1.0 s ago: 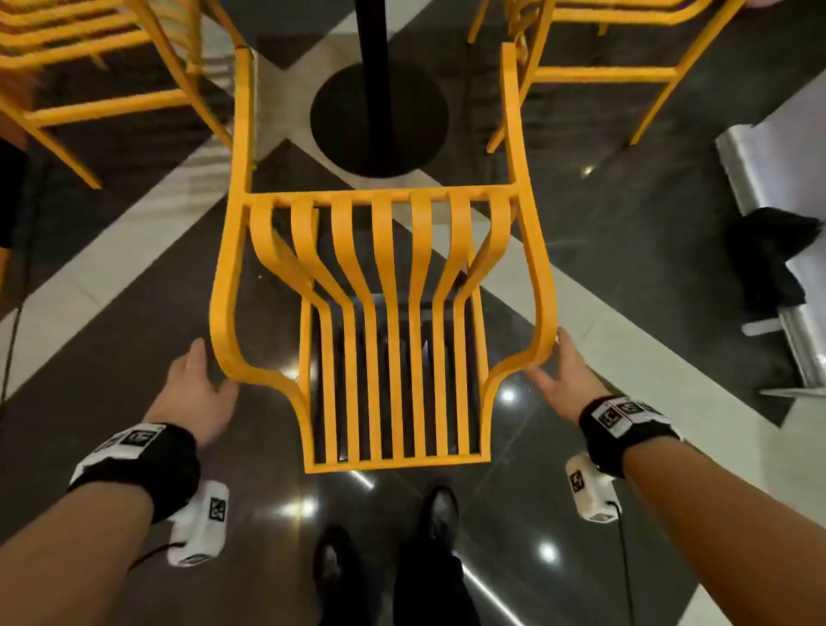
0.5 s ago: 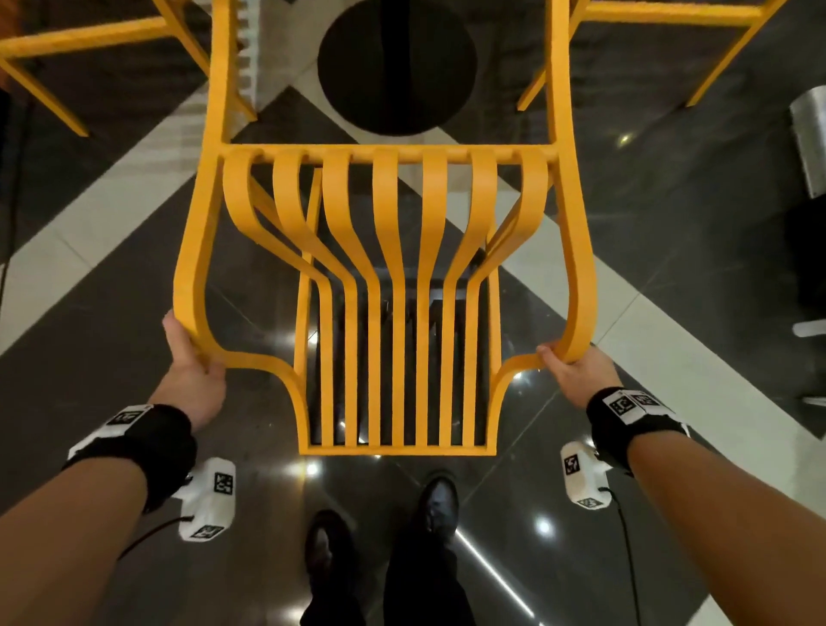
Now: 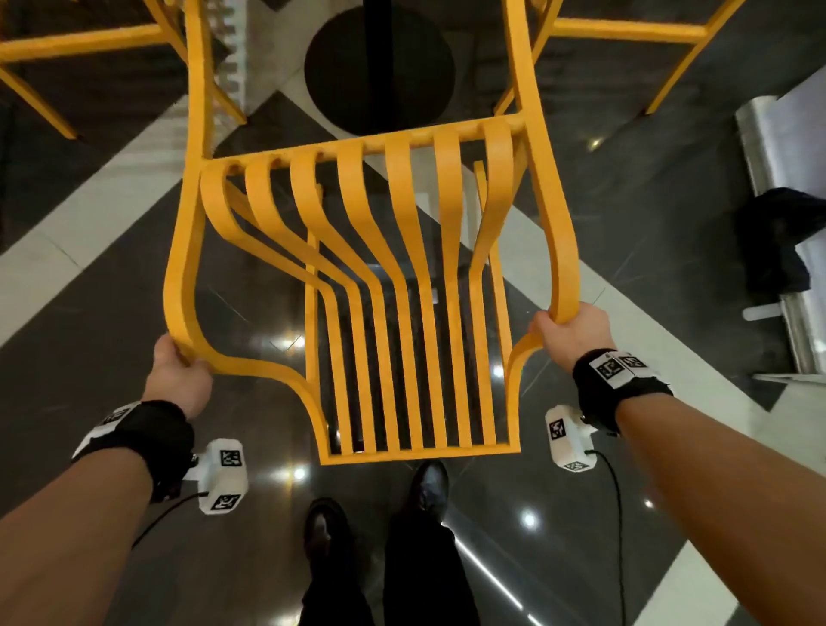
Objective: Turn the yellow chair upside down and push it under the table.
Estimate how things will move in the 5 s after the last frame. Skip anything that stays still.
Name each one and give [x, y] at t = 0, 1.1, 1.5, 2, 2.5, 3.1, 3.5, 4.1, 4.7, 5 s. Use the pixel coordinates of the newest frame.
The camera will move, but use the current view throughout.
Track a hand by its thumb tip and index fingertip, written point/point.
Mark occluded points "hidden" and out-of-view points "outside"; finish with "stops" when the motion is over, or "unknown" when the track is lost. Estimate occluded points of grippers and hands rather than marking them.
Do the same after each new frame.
yellow slatted chair: [394, 284] [391, 399] [405, 358] [412, 352] [405, 303] [380, 164] [355, 76] outside outside [405, 164]
left hand: [203, 360]/[189, 338] [268, 457]/[239, 412] [294, 543]/[250, 504] [257, 541]/[242, 514] [281, 486]/[246, 422] [180, 288]/[171, 250] [143, 173]/[161, 151] outside outside outside
right hand: [537, 317]/[538, 334] [696, 248]/[675, 252] [696, 188]/[676, 187] [611, 323]/[647, 292] [619, 551]/[609, 446] [669, 236]/[644, 240] [615, 140]/[615, 151] outside outside [465, 86]/outside

